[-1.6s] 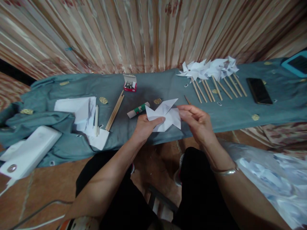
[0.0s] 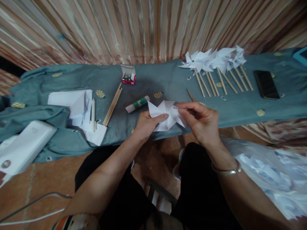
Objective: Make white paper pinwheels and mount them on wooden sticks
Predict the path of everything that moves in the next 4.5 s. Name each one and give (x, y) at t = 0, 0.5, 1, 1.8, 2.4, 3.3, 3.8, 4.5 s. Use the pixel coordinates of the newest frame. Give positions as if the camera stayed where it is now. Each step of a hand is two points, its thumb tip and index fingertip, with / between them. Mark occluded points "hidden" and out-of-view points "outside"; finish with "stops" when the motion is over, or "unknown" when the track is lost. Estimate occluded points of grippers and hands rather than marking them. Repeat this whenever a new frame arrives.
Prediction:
right hand: (180, 111)/(177, 108) (178, 118)/(171, 114) (178, 119)/(171, 114) (179, 115)/(176, 107) (174, 115)/(174, 120) (176, 114)/(175, 121) (176, 113)/(176, 122) (175, 113)/(176, 125)

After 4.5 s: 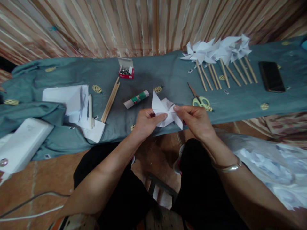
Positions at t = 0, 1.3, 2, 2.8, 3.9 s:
white paper pinwheel: (167, 112) (166, 113) (168, 115) (168, 111) (169, 84)
left hand: (169, 116)/(167, 116) (168, 115)/(166, 116) (168, 119)/(166, 120) (167, 113)/(166, 114) (170, 85)/(167, 87)
right hand: (175, 107)/(176, 120) (172, 109)/(171, 116) (168, 117)/(169, 116) (167, 113)/(169, 113) (196, 76)/(180, 87)

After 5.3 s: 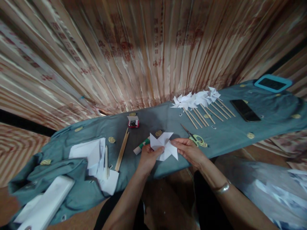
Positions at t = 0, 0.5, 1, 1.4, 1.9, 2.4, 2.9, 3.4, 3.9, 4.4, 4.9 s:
white paper pinwheel: (164, 146) (132, 136) (98, 138) (97, 138) (99, 137) (103, 137) (104, 136) (105, 137) (119, 135) (145, 136) (152, 138)
left hand: (166, 147)/(164, 146) (134, 137)/(133, 136) (101, 139)/(99, 136) (99, 138)/(99, 136) (101, 137)/(101, 134) (104, 137)/(104, 134) (105, 136)/(105, 135) (106, 137)/(106, 134) (121, 136)/(120, 135) (146, 138)/(144, 136) (153, 140)/(152, 139)
right hand: (172, 143)/(170, 143) (164, 141)/(164, 140) (140, 131)/(137, 131) (133, 124)/(132, 125) (132, 124)/(132, 124) (133, 125)/(132, 124) (132, 124)/(132, 124) (132, 122)/(131, 122) (155, 134)/(156, 138) (170, 143)/(168, 145) (172, 143)/(170, 144)

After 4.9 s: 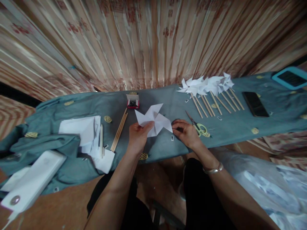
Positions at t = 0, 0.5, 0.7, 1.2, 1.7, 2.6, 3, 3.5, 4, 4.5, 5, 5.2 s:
white paper pinwheel: (154, 121) (158, 124) (162, 125) (163, 128) (163, 128) (163, 128) (164, 128) (164, 129) stops
small metal thumbtack: hidden (180, 123) (173, 129) (167, 131) (167, 132) (167, 132) (168, 132) hidden hidden hidden hidden hidden
left hand: (155, 122)/(153, 121) (159, 126)/(158, 125) (162, 128)/(162, 128) (166, 131)/(166, 131) (165, 132)/(166, 132) (166, 133)/(168, 131) (167, 135)/(166, 133) (167, 134)/(166, 129) (167, 136)/(167, 132) (167, 135)/(166, 132) stops
right hand: (173, 129)/(171, 130) (179, 127)/(178, 128) (177, 130)/(176, 129) (170, 133)/(169, 133) (170, 134)/(169, 133) (169, 133)/(169, 134) (169, 134)/(168, 134) (169, 133)/(171, 129) (169, 135)/(174, 119) stops

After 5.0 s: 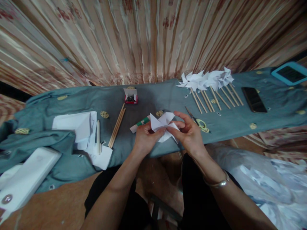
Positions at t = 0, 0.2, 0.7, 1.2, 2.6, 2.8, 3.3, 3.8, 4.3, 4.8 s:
right hand: (167, 128)/(174, 114) (167, 128)/(173, 114) (167, 128)/(172, 115) (167, 129)/(171, 116) (166, 130)/(171, 118) (166, 129)/(170, 118) (166, 130)/(169, 118) (166, 129)/(170, 119) (165, 129)/(169, 120) (167, 127)/(171, 117)

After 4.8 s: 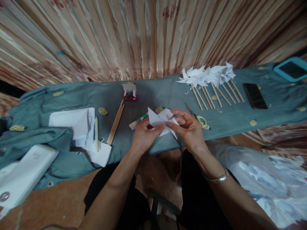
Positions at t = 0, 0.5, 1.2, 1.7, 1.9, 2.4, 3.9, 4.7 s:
white paper pinwheel: (164, 122) (164, 122) (164, 121) (164, 123) (165, 124) (166, 133) (165, 139) (165, 139)
left hand: (165, 125)/(164, 123) (165, 126)/(165, 124) (164, 125)/(166, 122) (165, 127)/(167, 123) (166, 128)/(166, 125) (163, 135)/(160, 124) (162, 144)/(162, 130) (162, 143)/(161, 129)
right hand: (167, 124)/(171, 113) (167, 124)/(172, 113) (167, 125)/(172, 111) (168, 125)/(173, 113) (168, 126)/(173, 114) (168, 134)/(172, 121) (167, 139)/(166, 128) (167, 139)/(166, 129)

